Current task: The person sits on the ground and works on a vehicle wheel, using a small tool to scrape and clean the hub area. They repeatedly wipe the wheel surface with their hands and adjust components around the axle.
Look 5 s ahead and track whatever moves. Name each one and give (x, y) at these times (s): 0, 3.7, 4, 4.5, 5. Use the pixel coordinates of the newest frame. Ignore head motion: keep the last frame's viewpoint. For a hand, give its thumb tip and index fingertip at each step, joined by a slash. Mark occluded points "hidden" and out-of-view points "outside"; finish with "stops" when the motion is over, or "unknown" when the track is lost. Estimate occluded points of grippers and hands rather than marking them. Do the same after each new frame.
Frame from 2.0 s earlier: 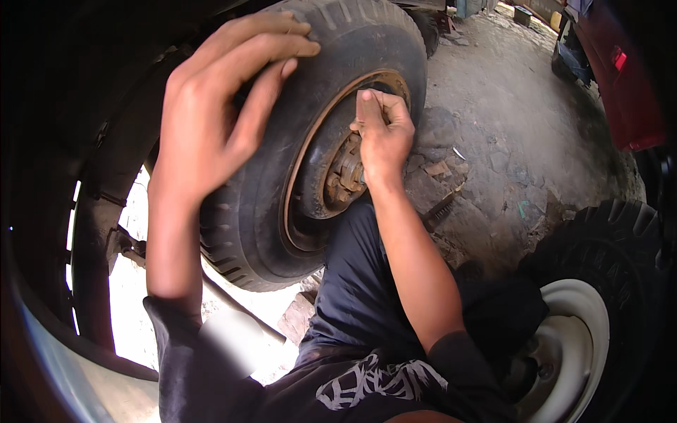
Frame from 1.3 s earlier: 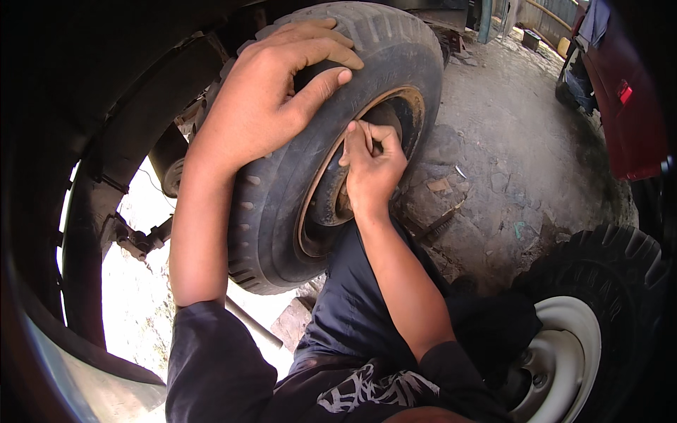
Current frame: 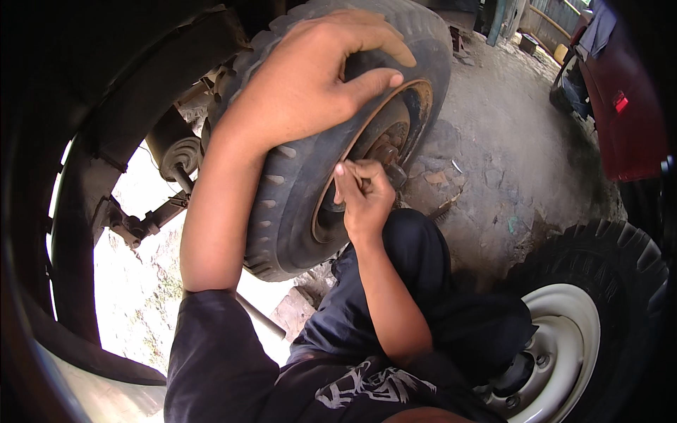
small folded piece of reddish-brown sandpaper: (341, 186) (348, 210) hidden hidden hidden
right hand: (339, 166)/(349, 173) (346, 212)/(348, 209) (321, 225)/(320, 200) (318, 254)/(317, 217) (321, 257)/(322, 220)

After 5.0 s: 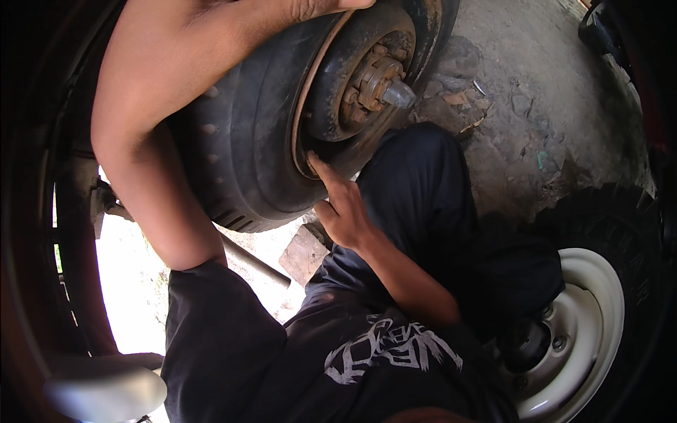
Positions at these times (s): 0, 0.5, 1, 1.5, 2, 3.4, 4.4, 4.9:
small folded piece of reddish-brown sandpaper: hidden hidden hidden hidden hidden (309, 160) (389, 63) (374, 6)
left hand: (373, 4)/outside (354, 2)/outside (350, 8)/outside (342, 4)/outside (347, 20)/outside (331, 29)/outside (345, 39)/outside (340, 45)/outside
right hand: (320, 197)/(317, 154) (317, 185)/(317, 153) (325, 189)/(320, 155) (321, 188)/(324, 155) (323, 195)/(313, 152) (306, 176)/(307, 150) (396, 62)/(389, 53) (376, 5)/outside

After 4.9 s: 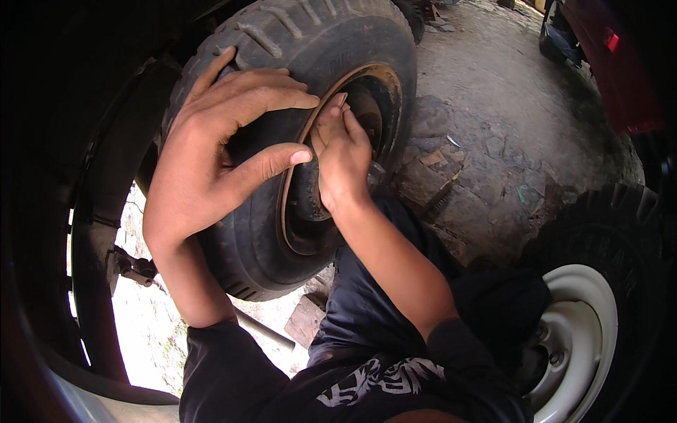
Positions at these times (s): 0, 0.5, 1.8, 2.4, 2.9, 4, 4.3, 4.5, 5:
small folded piece of reddish-brown sandpaper: (340, 102) hidden (293, 196) (391, 194) (336, 188) (404, 115) (406, 141) (382, 183) (377, 170)
left hand: (305, 163)/(301, 103) (308, 173)/(311, 107) (246, 152)/(267, 94) (279, 164)/(284, 104) (266, 152)/(277, 102) (285, 139)/(299, 99) (282, 135)/(305, 105) (268, 179)/(287, 128) (265, 181)/(272, 121)
right hand: (339, 104)/(328, 93) (314, 144)/(303, 113) (281, 212)/(294, 180) (387, 194)/(393, 181) (337, 185)/(342, 174) (401, 123)/(407, 105) (406, 138)/(403, 124) (382, 168)/(381, 160) (371, 169)/(375, 159)

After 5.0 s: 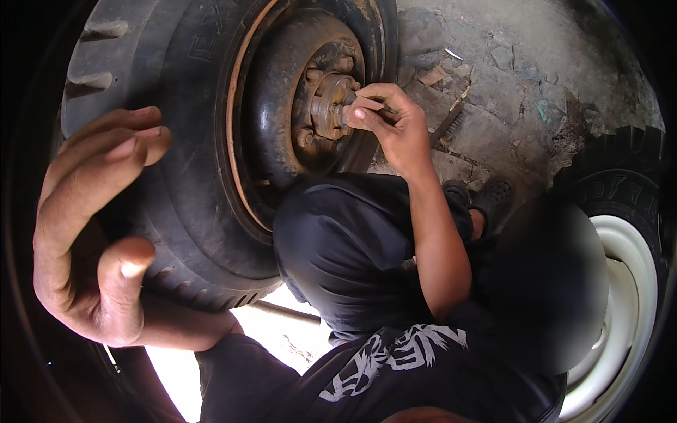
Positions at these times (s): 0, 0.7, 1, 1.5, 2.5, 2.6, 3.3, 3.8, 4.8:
small folded piece of reddish-brown sandpaper: (364, 109) (406, 88) (448, 90) (434, 70) (385, 106) (385, 103) (362, 90) (360, 95) (359, 89)
left hand: (143, 262)/(132, 142) (397, 103)/(394, 76) (433, 112)/(438, 83) (411, 83)/(425, 63) (340, 134)/(346, 117) (338, 136)/(345, 121) (336, 127)/(347, 119) (335, 124)/(348, 116) (341, 130)/(354, 123)
right hand: (356, 109)/(358, 95) (387, 85)/(388, 83) (416, 98)/(427, 104) (421, 90)/(437, 64) (382, 106)/(384, 95) (381, 104)/(382, 93) (358, 90)/(358, 80) stops

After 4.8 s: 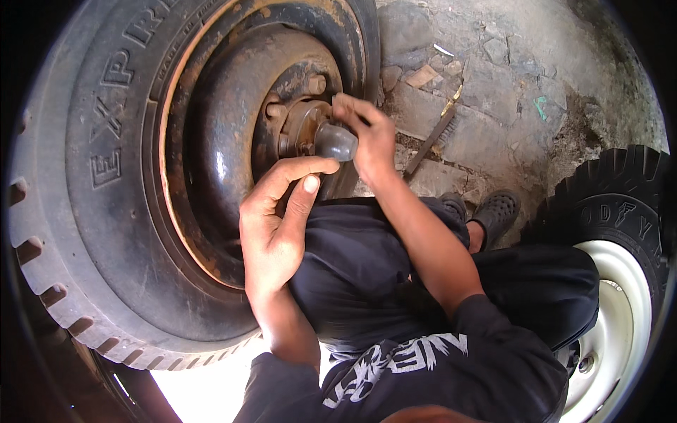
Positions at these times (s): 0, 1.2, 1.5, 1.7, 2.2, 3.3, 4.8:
small folded piece of reddish-brown sandpaper: (338, 107) (335, 111) (331, 109) (338, 96) (356, 114) (356, 118) (347, 101)
left hand: (314, 177)/(329, 165) (315, 173)/(328, 161) (308, 175)/(320, 163) (308, 176)/(322, 162) (304, 170)/(317, 157) (305, 151)/(297, 162) (336, 162)/(330, 156)
right hand: (336, 111)/(336, 98) (331, 111)/(330, 103) (329, 112)/(330, 104) (336, 102)/(337, 92) (356, 111)/(356, 104) (351, 119)/(351, 113) (347, 100)/(343, 98)

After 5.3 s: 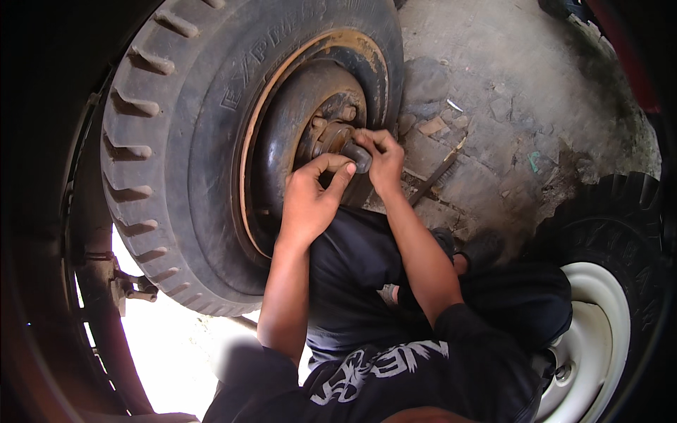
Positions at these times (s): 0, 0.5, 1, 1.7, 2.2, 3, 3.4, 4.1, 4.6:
small folded piece of reddish-brown sandpaper: (359, 135) (369, 130) (362, 126) (337, 124) (357, 109) (423, 105) (347, 78) (330, 91) (336, 80)
left hand: (350, 168)/(347, 164) (348, 170)/(346, 166) (346, 165)/(346, 164) (329, 156)/(335, 156) (346, 167)/(353, 160) (342, 226)/(339, 192) (344, 214)/(340, 185) (308, 130)/(307, 130) (313, 134)/(312, 136)
right hand: (360, 135)/(360, 136) (366, 131)/(367, 129) (359, 129)/(362, 121) (334, 127)/(343, 122) (355, 114)/(361, 111) (422, 101)/(427, 92) (346, 79)/(347, 75) (331, 90)/(336, 89) (341, 78)/(342, 79)

